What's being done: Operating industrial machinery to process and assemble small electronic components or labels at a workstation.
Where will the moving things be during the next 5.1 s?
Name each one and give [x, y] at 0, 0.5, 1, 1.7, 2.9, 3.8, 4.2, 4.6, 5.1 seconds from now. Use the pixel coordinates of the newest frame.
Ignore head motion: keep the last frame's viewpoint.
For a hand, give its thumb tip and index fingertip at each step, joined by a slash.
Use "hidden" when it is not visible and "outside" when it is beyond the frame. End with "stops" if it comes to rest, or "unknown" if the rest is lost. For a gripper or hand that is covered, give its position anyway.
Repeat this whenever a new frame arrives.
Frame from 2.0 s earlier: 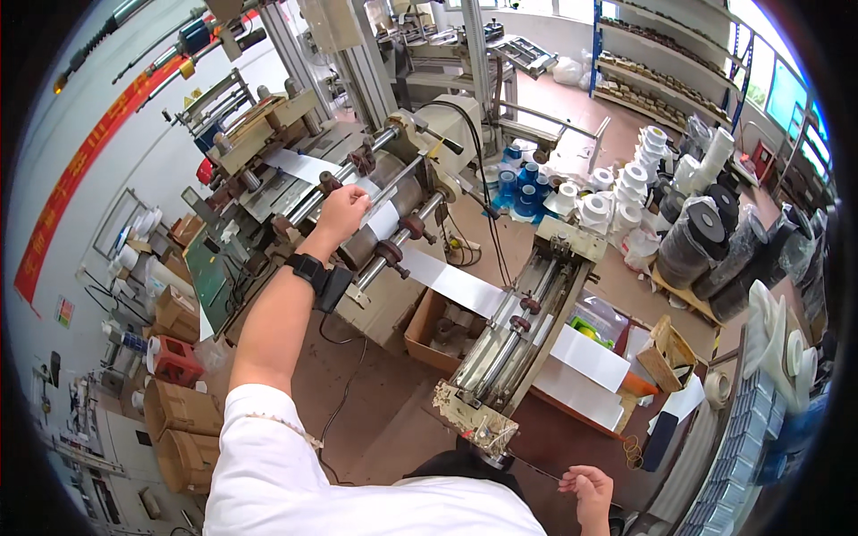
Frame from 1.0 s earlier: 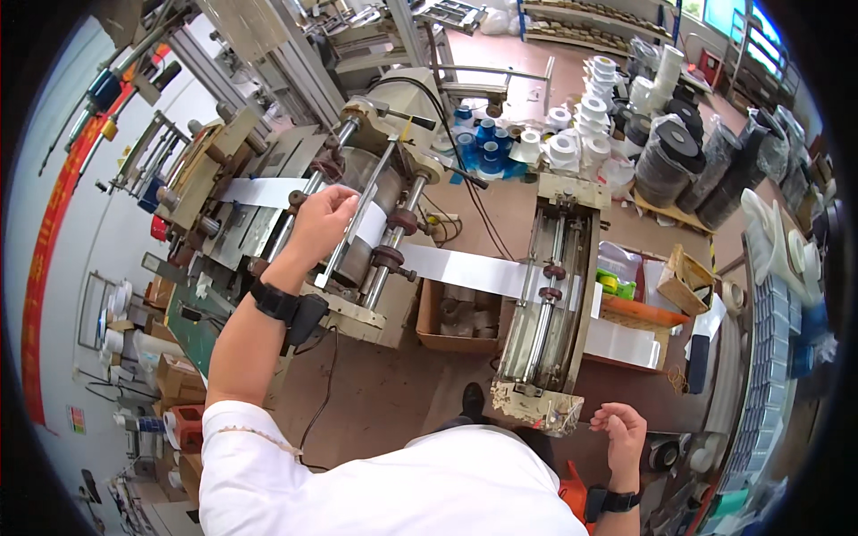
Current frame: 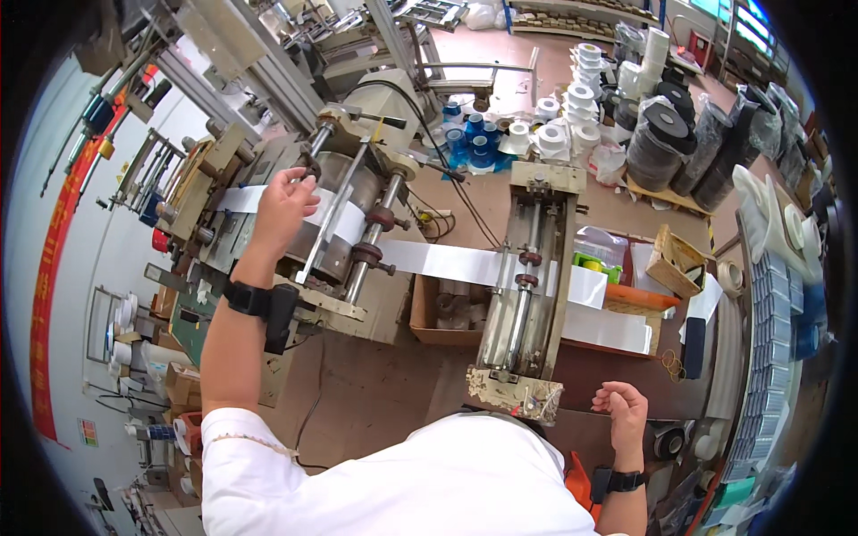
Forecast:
clear plastic film strip: [312, 180] [316, 191] [326, 183] [304, 164] [277, 135] [261, 123] [254, 125] [310, 198] [303, 189]
left hand: [309, 178]/[305, 172] [305, 192]/[308, 184] [313, 184]/[321, 175] [289, 165]/[294, 154] [255, 129]/[271, 125] [232, 117]/[242, 106] [240, 123]/[237, 111] [306, 195]/[308, 198] [300, 183]/[304, 190]
right hand: [612, 392]/[604, 385] [612, 389]/[606, 382] [622, 388]/[614, 383] [611, 383]/[603, 379] [611, 373]/[601, 369] [608, 378]/[599, 377] [605, 381]/[597, 379] stops

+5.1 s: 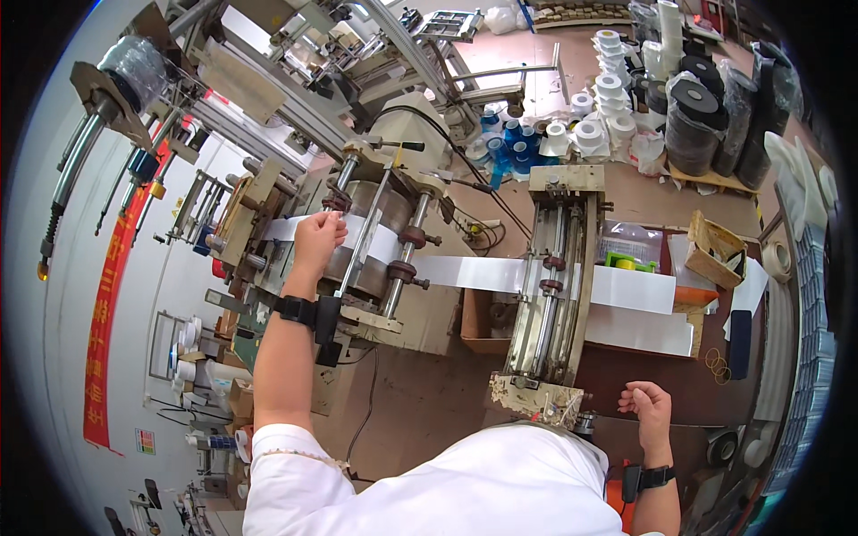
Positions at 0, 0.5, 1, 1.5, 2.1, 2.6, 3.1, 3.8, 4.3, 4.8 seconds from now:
left hand: [337, 212]/[342, 217] [347, 223]/[352, 228] [327, 209]/[336, 213] [334, 210]/[340, 216] [294, 272]/[299, 263] [299, 289]/[299, 277] unknown
right hand: [636, 390]/[629, 387] [638, 391]/[631, 388] [638, 388]/[630, 385] [644, 388]/[637, 385] [436, 390]/[448, 379] [370, 312]/[377, 294] [367, 308]/[382, 306] [387, 299]/[399, 299] [371, 295]/[384, 298] [381, 299]/[392, 300]

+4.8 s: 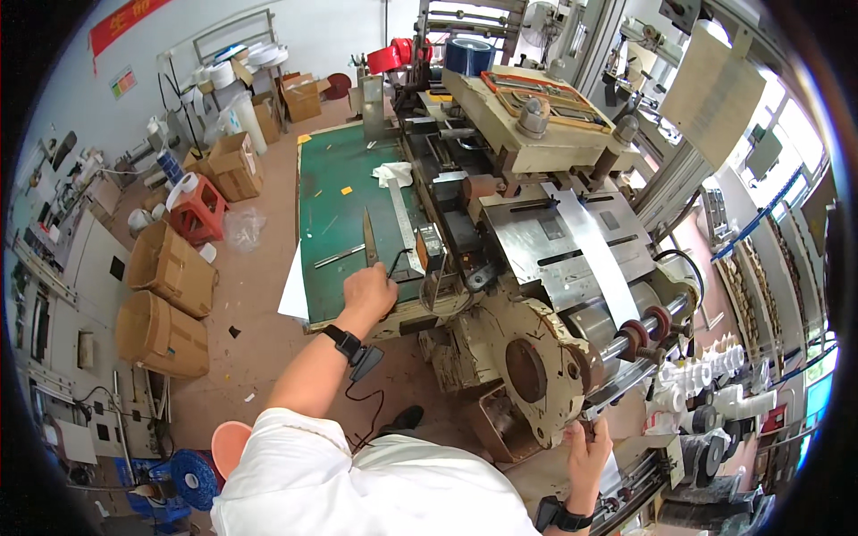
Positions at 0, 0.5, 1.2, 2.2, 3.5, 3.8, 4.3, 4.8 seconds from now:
large metal scissors: [371, 252] [373, 243] hidden [389, 286] [614, 497] [629, 476] [608, 474] [598, 466]
left hand: [389, 281]/[381, 278] [371, 259]/[361, 260] [344, 236]/[341, 231] [376, 285]/[348, 263] [542, 400]/[574, 383] [613, 364]/[643, 336] [603, 362]/[629, 359] [595, 366]/[614, 361]
right hand: [579, 423]/[583, 434] [572, 429]/[586, 422] [514, 442]/[521, 434] outside [583, 482]/[575, 473] [594, 468]/[589, 460] [587, 480]/[582, 473] [584, 480]/[576, 470]

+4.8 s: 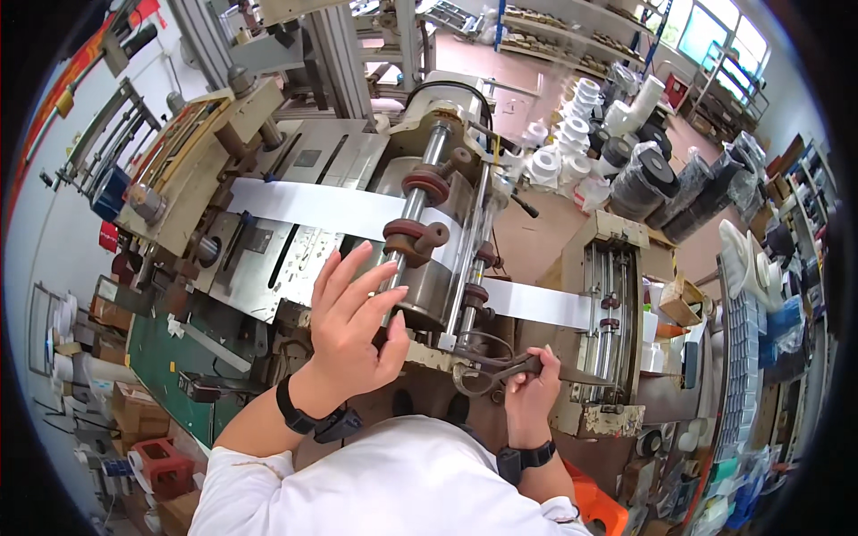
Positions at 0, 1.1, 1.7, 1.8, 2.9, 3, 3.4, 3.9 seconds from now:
large metal scissors: [523, 366] [531, 365] [539, 367] [539, 369] [349, 421] [294, 435] [216, 421] [220, 405]
left hand: [389, 320]/[401, 294] [397, 320]/[409, 298] [388, 319]/[401, 298] [387, 320]/[400, 297] [374, 468]/[373, 453] [339, 470]/[338, 459] [207, 426]/[218, 432] [214, 407]/[223, 425]
right hand: [548, 353]/[531, 354] [568, 350]/[553, 351] [573, 355]/[556, 356] [569, 356]/[552, 357] [346, 461]/[352, 448] [318, 474]/[321, 456] [409, 462]/[411, 455] [474, 458]/[474, 455]

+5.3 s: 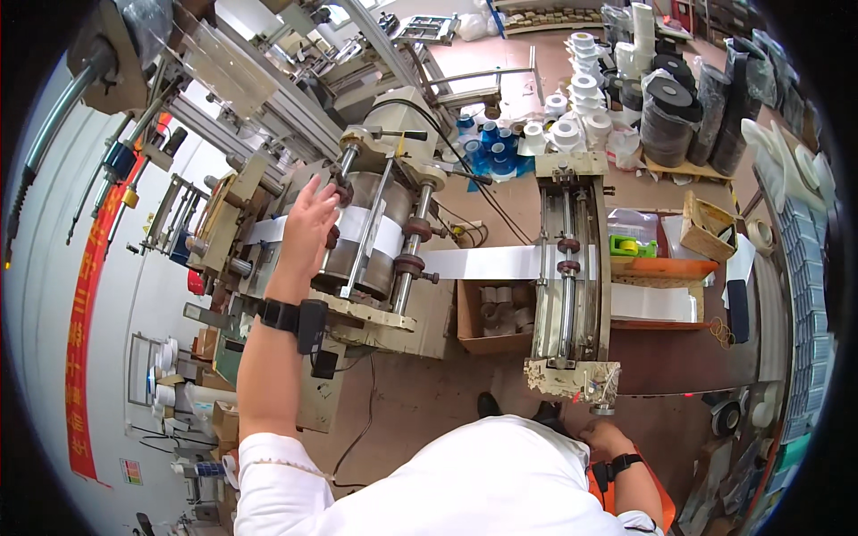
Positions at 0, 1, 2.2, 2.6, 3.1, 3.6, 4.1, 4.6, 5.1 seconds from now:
clear plastic film strip: [338, 188] [341, 155] [343, 153] [344, 167] [334, 172] [317, 150] [317, 117] [313, 116] [320, 122]
left hand: [326, 196]/[320, 178] [324, 148]/[334, 140] [319, 146]/[327, 134] [312, 158]/[327, 155] [311, 159]/[318, 161] [300, 145]/[301, 144] [298, 128]/[290, 123] [282, 125]/[265, 112] [289, 144]/[277, 124]
right hand: [583, 437]/[584, 435] [579, 426]/[581, 424] [567, 428]/[573, 426] [566, 428]/[572, 427] [569, 435]/[572, 432] [422, 236]/[421, 214] [308, 119]/[311, 123] [304, 99]/[309, 105] [309, 110]/[315, 113]

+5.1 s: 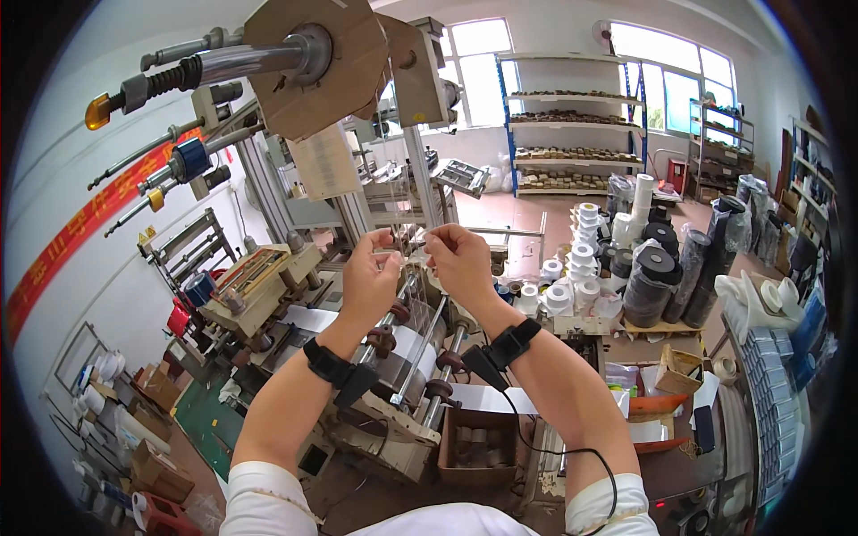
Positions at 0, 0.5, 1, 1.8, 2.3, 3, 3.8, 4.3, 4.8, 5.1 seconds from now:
clear plastic film strip: [414, 247] [406, 264] [417, 282] [404, 309] hidden hidden [424, 310] stops
left hand: [396, 257]/[389, 234] [404, 280]/[408, 254] [404, 282]/[404, 256] [406, 308]/[397, 290] [427, 413]/[431, 405] outside [295, 500]/[291, 502] [297, 497]/[293, 499] [317, 514]/[314, 519] [334, 522]/[332, 528]
right hand: [431, 238]/[429, 241] [413, 264]/[414, 262] [448, 311]/[450, 298] [574, 476]/[570, 479] outside outside [469, 473]/[473, 468] [434, 320]/[443, 311] [433, 319]/[431, 325] [435, 319]/[433, 324]

